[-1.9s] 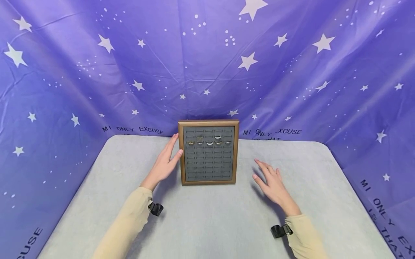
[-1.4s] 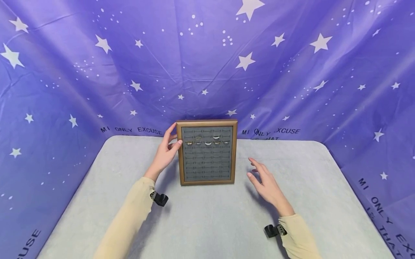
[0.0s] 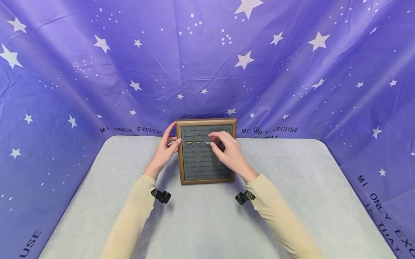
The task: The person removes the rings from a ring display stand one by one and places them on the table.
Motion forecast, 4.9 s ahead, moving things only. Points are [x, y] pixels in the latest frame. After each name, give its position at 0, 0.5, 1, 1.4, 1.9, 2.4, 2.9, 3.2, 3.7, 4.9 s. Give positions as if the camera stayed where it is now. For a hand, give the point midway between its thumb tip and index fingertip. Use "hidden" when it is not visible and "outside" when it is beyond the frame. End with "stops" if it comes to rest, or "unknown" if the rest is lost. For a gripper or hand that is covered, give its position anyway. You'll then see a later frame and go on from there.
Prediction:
thin metal ring: [198, 137] [198, 137] [197, 138] [195, 139] [195, 140] [200, 139] [210, 136] [216, 138] [228, 142] [250, 163]
right hand: [212, 140] [201, 137] [198, 140] [198, 139] [198, 140] [204, 137] [215, 135] [220, 137] [232, 143] [254, 163]

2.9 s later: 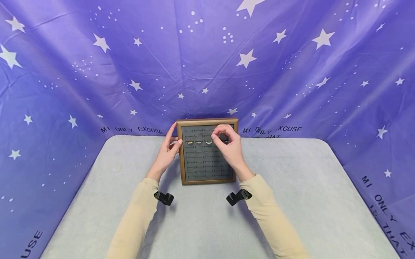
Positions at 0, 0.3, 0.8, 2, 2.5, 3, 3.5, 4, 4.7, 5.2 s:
thin metal ring: [211, 136] [217, 138] [229, 143] [251, 163] [255, 169] [255, 176] stops
right hand: [216, 135] [222, 137] [233, 144] [256, 163] [260, 170] [259, 177] [260, 177] [262, 173] [261, 171] [254, 170]

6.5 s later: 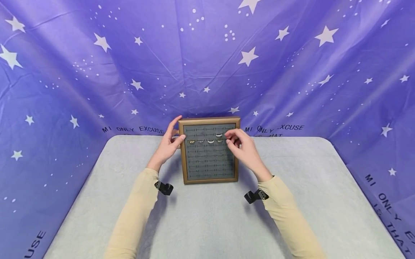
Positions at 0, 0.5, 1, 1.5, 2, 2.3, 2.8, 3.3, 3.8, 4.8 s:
silver ring: [219, 135] [219, 135] [218, 136] [217, 138] [218, 139] [220, 140] [225, 143] [229, 148] [235, 155] [249, 165]
right hand: [230, 139] [224, 136] [221, 137] [220, 138] [223, 140] [224, 141] [229, 144] [233, 149] [240, 156] [254, 166]

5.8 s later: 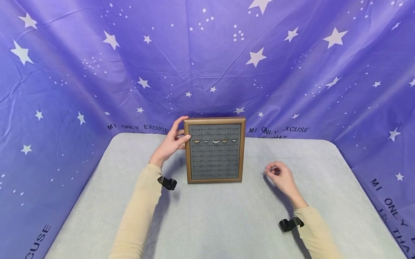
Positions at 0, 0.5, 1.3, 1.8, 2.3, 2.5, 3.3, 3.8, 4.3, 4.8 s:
right hand: [271, 171] [274, 176] [274, 177] [270, 173] [265, 170] [261, 168] [245, 159] [235, 156] [221, 155] [214, 148]

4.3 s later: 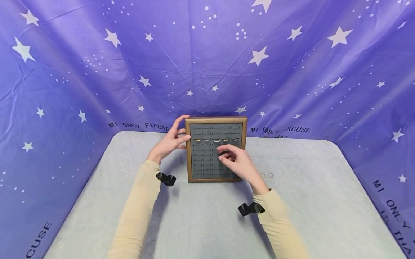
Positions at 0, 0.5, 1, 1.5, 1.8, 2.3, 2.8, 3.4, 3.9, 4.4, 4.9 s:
gold ring: [198, 141] [198, 141] [198, 141] [198, 141] [198, 141] [197, 143] [197, 144] [201, 143] [205, 147] [213, 152] [220, 155]
right hand: [222, 154] [216, 147] [210, 143] [201, 142] [199, 143] [199, 144] [201, 145] [204, 144] [208, 146] [216, 151] [223, 155]

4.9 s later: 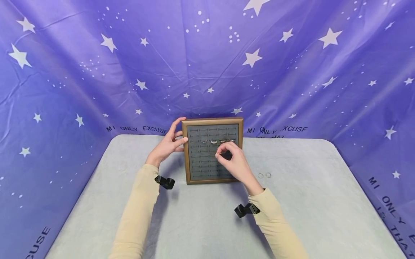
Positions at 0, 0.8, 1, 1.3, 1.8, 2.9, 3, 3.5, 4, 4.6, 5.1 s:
gold ring: [217, 155] [226, 164] [229, 166] [234, 167] [241, 169] [260, 172] [262, 172] [270, 173] [274, 175] stops
right hand: [220, 155] [230, 164] [232, 166] [237, 167] [245, 169] [263, 173] [265, 173] [274, 174] [279, 175] stops

